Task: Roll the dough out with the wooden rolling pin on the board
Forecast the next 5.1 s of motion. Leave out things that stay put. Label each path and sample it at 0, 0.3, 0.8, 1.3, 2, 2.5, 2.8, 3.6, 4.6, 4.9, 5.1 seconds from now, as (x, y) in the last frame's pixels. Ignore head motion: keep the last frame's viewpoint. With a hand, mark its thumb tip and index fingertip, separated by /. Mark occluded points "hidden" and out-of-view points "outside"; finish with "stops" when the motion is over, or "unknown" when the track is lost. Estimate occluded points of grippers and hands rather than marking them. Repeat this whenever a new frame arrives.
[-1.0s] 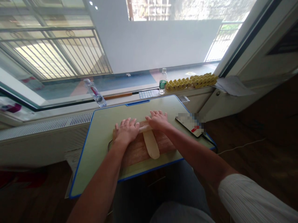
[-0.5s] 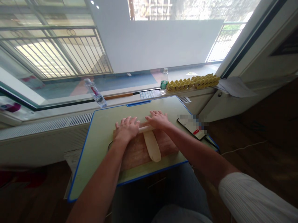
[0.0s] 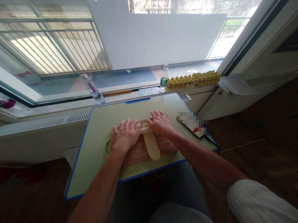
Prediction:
wooden rolling pin: (145, 130) (143, 126) (143, 126) (144, 134) (144, 131) (144, 130) (145, 131) (145, 134) (143, 131) (146, 138) (146, 138)
left hand: (139, 124)/(136, 120) (137, 117)/(134, 114) (137, 119)/(133, 114) (140, 132)/(136, 125) (138, 128)/(135, 122) (142, 126)/(139, 123) (143, 135)/(142, 130) (135, 130)/(131, 122) (136, 122)/(133, 117) (135, 134)/(135, 128) (132, 132)/(134, 127)
right hand: (148, 118)/(150, 111) (145, 112)/(148, 108) (147, 114)/(150, 107) (150, 125)/(153, 117) (148, 124)/(150, 117) (147, 121)/(149, 114) (148, 121)/(150, 116) (151, 126)/(153, 114) (152, 120)/(154, 112) (156, 129)/(156, 121) (157, 124)/(157, 118)

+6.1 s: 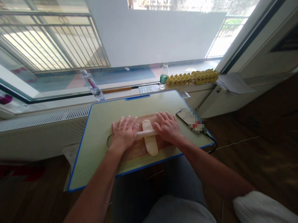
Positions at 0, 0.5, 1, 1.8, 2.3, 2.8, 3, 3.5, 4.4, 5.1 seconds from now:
wooden rolling pin: (146, 133) (147, 136) (145, 128) (144, 127) (147, 133) (144, 126) (144, 126) (145, 130) (144, 124) (144, 123)
left hand: (136, 125)/(135, 118) (137, 131)/(135, 123) (136, 120)/(133, 114) (135, 116)/(132, 112) (138, 128)/(135, 120) (134, 116)/(132, 112) (134, 115)/(132, 112) (137, 123)/(133, 120) (137, 113)/(134, 112) (138, 114)/(135, 113)
right hand: (155, 123)/(157, 114) (157, 126)/(158, 118) (151, 117)/(155, 107) (151, 112)/(154, 104) (156, 123)/(157, 113) (150, 114)/(154, 106) (151, 113)/(154, 106) (152, 119)/(155, 112) (149, 112)/(151, 108) (150, 112)/(152, 109)

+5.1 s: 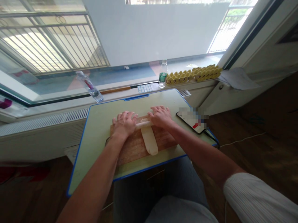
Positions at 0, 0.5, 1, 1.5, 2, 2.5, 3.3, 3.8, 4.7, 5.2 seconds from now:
wooden rolling pin: (143, 125) (144, 126) (141, 121) (142, 121) (143, 125) (143, 124) (142, 118) (143, 120) (144, 133) (142, 123)
left hand: (136, 116)/(134, 114) (137, 119)/(135, 115) (135, 109)/(133, 110) (134, 110)/(133, 111) (137, 119)/(134, 116) (136, 116)/(134, 116) (134, 107)/(132, 109) (134, 110)/(132, 111) (139, 136)/(130, 126) (136, 118)/(133, 115)
right hand: (149, 113)/(151, 109) (149, 115)/(151, 110) (144, 108)/(148, 106) (146, 109)/(149, 105) (148, 115)/(151, 109) (146, 114)/(150, 110) (144, 104)/(150, 101) (145, 107)/(151, 103) (152, 128)/(156, 117) (147, 114)/(151, 107)

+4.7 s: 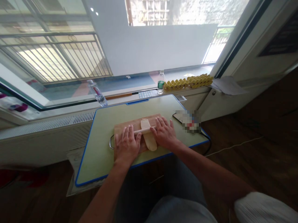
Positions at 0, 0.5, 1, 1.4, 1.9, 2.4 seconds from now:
wooden rolling pin: (144, 131) (143, 123) (144, 122) (142, 125) (144, 129) (149, 131)
left hand: (140, 133)/(132, 125) (137, 118)/(135, 116) (138, 117)/(136, 115) (135, 114)/(133, 113) (132, 119)/(134, 119) (140, 127)/(141, 124)
right hand: (151, 126)/(155, 118) (147, 115)/(151, 109) (145, 111)/(150, 106) (148, 111)/(151, 107) (157, 119)/(156, 117) (161, 123)/(159, 117)

